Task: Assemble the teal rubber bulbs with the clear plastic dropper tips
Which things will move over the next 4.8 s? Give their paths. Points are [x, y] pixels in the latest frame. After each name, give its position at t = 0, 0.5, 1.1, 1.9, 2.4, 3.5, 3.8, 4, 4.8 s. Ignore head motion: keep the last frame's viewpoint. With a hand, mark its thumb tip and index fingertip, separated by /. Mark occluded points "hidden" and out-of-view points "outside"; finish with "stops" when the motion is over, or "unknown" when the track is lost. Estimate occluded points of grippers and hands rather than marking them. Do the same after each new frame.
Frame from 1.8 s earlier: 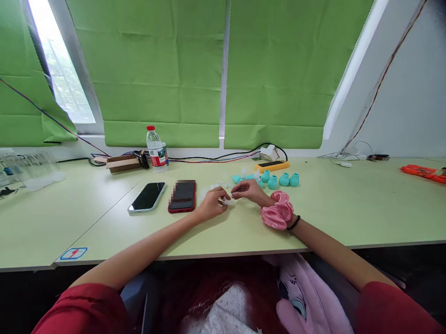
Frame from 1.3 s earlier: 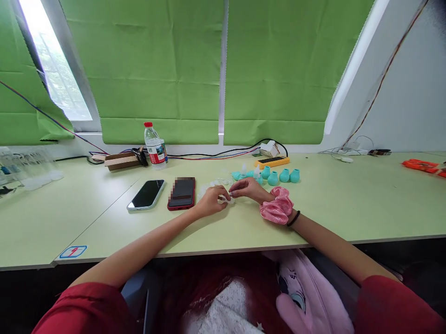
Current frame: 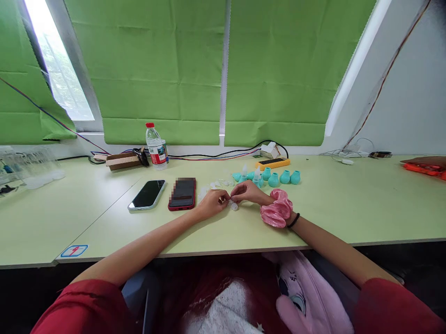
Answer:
left hand: [227, 202]/[231, 202] [221, 200]/[226, 201] [217, 208]/[221, 208] [226, 203]/[229, 204] [226, 203]/[230, 203] [229, 204]/[232, 205] [228, 204]/[231, 206] [227, 201]/[231, 201] [231, 199]/[229, 192]
right hand: [232, 200]/[231, 197] [232, 207]/[229, 201] [234, 210]/[227, 203] [231, 210]/[228, 206] [231, 209]/[228, 205] [231, 209]/[228, 205] [231, 210]/[227, 204] [231, 209]/[227, 203] [229, 204]/[228, 199]

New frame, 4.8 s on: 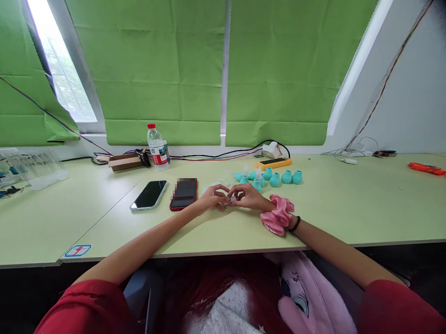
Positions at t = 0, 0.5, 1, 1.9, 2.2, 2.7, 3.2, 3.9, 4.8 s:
teal rubber bulb: [256, 186] [256, 186] [255, 188] [266, 177] [267, 175] [268, 172] [266, 165] [242, 192] [238, 197]
teal rubber bulb: [275, 180] [275, 180] [275, 185] [275, 195] stops
left hand: [232, 200]/[230, 193] [232, 196]/[230, 190] [233, 197]/[231, 195] [233, 200]/[232, 197] [233, 199]/[232, 197] [233, 195]/[232, 197] [231, 193]/[232, 194] [229, 190]/[230, 191] [231, 199]/[233, 194]
right hand: [230, 204]/[229, 199] [233, 199]/[230, 192] [257, 175]/[258, 166] [268, 181]/[268, 173] [268, 181]/[274, 175] [267, 174]/[268, 165] [260, 169]/[264, 158] [243, 196]/[239, 193] [239, 202]/[240, 202]

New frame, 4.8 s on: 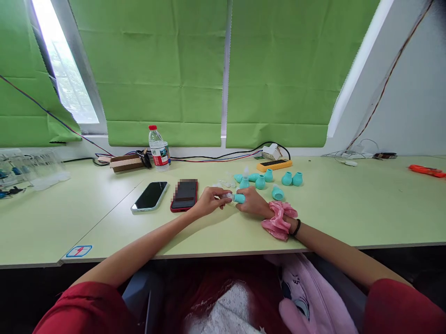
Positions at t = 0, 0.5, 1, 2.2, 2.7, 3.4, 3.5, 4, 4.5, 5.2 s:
clear plastic dropper tip: [229, 197] [234, 201] [234, 186] [230, 189] [231, 191] [233, 197] [232, 197] [232, 200] [229, 197] [240, 176]
teal rubber bulb: [239, 199] [242, 203] [242, 194] [243, 194] [243, 194] [243, 197] [242, 197] [241, 199] [240, 198] [246, 184]
left hand: [232, 200]/[234, 196] [234, 206]/[239, 201] [230, 196]/[234, 180] [226, 189]/[225, 186] [229, 194]/[228, 186] [229, 201]/[228, 197] [229, 201]/[228, 197] [228, 202]/[228, 199] [229, 201]/[229, 192] [226, 190]/[227, 187]
right hand: [240, 204]/[240, 204] [246, 212]/[247, 211] [245, 200]/[247, 201] [240, 199]/[242, 199] [241, 198]/[241, 196] [242, 200]/[243, 200] [242, 202]/[243, 203] [242, 208]/[243, 208] [239, 206]/[241, 206] [239, 185]/[244, 189]

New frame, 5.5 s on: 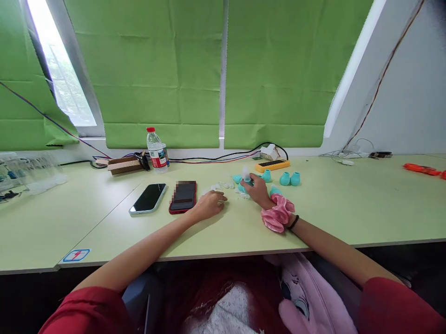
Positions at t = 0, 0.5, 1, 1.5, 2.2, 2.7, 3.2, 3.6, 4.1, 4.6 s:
clear plastic dropper tip: [246, 173] [255, 172] stops
teal rubber bulb: [248, 181] [255, 179] [258, 183] stops
clear plastic dropper tip: [245, 196] [245, 196] [245, 196] hidden hidden [242, 197] [241, 195] [237, 198] [234, 198] [234, 200]
left hand: [222, 205]/[228, 201] [218, 202]/[228, 201] [222, 201]/[229, 200] [221, 199]/[227, 196] [233, 210]/[238, 203] [240, 213]/[243, 200] [233, 204]/[235, 202] [230, 203]/[233, 201] [230, 201]/[232, 199] [229, 201]/[231, 198]
right hand: [243, 181]/[244, 182] [251, 177]/[251, 175] [251, 176]/[259, 166] [234, 196]/[232, 193] [243, 198]/[243, 194] [243, 199]/[239, 196] [240, 199]/[238, 194] [238, 201]/[233, 196] [233, 202]/[232, 197] [235, 204]/[230, 198]

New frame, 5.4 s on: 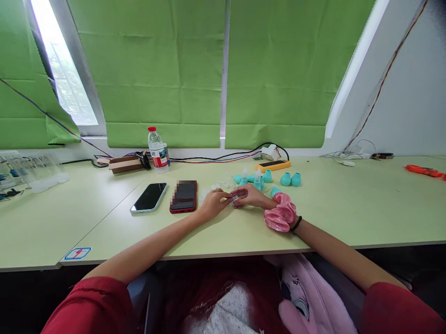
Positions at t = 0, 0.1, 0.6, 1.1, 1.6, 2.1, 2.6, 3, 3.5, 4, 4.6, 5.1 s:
right hand: [234, 204]/[229, 196] [234, 204]/[229, 197] [234, 205]/[229, 194] [234, 205]/[229, 194] [234, 203]/[230, 194] [234, 203]/[230, 194] [234, 200]/[231, 191] [234, 202]/[229, 190] [235, 196]/[232, 188] [235, 195]/[233, 191] stops

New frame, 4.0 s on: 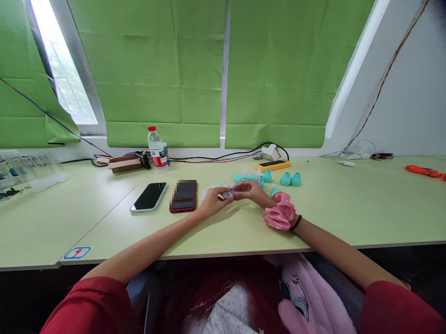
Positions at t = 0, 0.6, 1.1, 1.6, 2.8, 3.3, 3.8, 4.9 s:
clear plastic dropper tip: [229, 195] [228, 196] [228, 197] [235, 189] [235, 189] [241, 185] [243, 186] [263, 166]
left hand: [234, 198]/[235, 191] [235, 199]/[235, 192] [235, 200]/[236, 195] [228, 202]/[233, 192] [227, 201]/[232, 193] [229, 204]/[232, 199] [230, 204]/[232, 198] [233, 178]/[236, 169]
right hand: [235, 195]/[233, 190] [235, 196]/[233, 191] [235, 196]/[234, 192] [237, 189]/[238, 186] [237, 191]/[238, 188] [241, 183]/[242, 181] [242, 189]/[240, 182] [260, 165]/[263, 164]

